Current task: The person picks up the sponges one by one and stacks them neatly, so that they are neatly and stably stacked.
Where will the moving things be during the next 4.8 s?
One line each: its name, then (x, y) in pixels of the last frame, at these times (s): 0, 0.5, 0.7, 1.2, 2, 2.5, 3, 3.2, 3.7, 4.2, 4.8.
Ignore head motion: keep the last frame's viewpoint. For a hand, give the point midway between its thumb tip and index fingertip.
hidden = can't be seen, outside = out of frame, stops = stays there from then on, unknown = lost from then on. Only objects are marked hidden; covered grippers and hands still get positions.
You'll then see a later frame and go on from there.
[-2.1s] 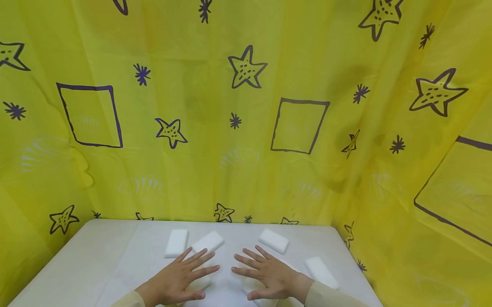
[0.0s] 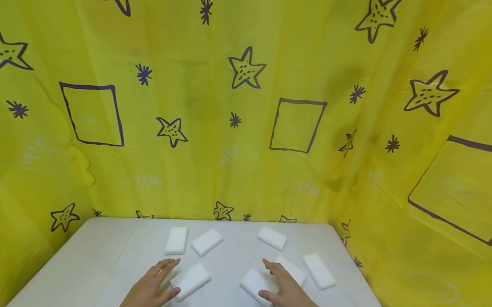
left hand: (183, 276) (184, 277) (184, 280) (185, 280) (186, 285) (188, 285) (188, 286) (188, 286) (188, 286) (190, 285) (195, 287)
right hand: (265, 277) (263, 282) (263, 283) (264, 286) (266, 289) stops

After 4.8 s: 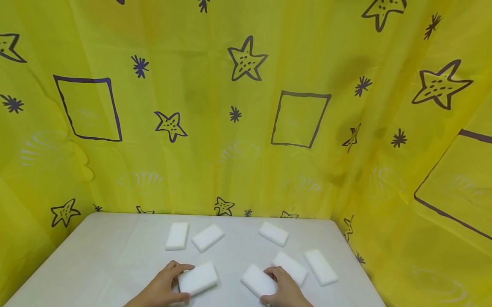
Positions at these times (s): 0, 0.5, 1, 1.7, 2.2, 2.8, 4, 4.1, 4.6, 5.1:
white rectangular sponge: (198, 279) (204, 282) (207, 285) (213, 290) (217, 292) (221, 294) stops
left hand: (196, 283) (200, 286) (204, 288) (210, 292) (215, 294) (219, 295) stops

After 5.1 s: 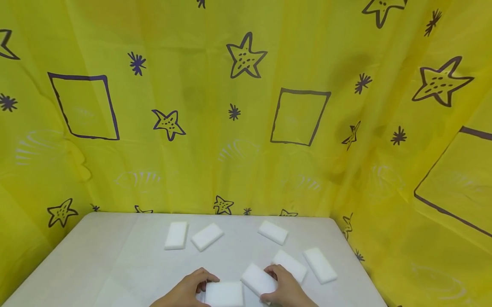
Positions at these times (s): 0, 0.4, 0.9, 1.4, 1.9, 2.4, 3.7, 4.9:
white rectangular sponge: (224, 294) (225, 294) (224, 295) (224, 294) (224, 294) (224, 295) (216, 299) (209, 298)
white rectangular sponge: (260, 281) (259, 281) (259, 276) (256, 277) (252, 279) (248, 281) (235, 287) (228, 291)
right hand: (265, 288) (265, 287) (265, 282) (262, 282) (258, 284) (254, 285) (245, 290) (238, 293)

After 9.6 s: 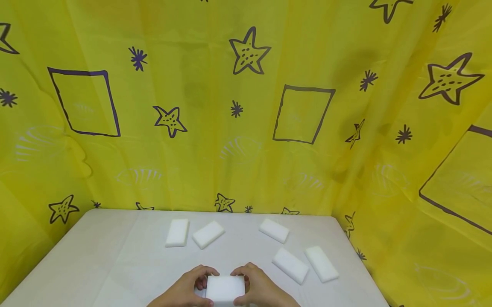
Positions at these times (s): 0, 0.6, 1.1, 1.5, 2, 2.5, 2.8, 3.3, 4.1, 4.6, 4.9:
right hand: (236, 292) (236, 291) (246, 277) (263, 264) (284, 259) (294, 259) (297, 261) (298, 265) stops

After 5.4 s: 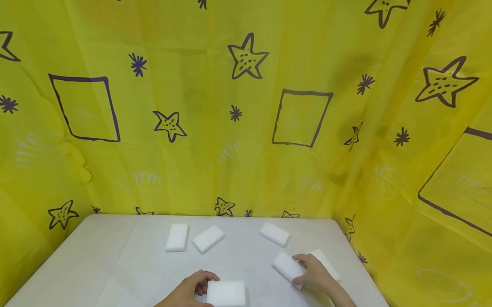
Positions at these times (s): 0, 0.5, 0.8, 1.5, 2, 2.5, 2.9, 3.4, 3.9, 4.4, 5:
white rectangular sponge: (289, 268) (288, 267) (287, 268) (284, 269) (281, 270) (279, 269) (276, 269) (269, 270) (264, 271) (258, 272) (254, 274)
right hand: (296, 271) (296, 271) (295, 272) (291, 272) (288, 273) (286, 273) (282, 273) (275, 275) (269, 276) (263, 276) (259, 278)

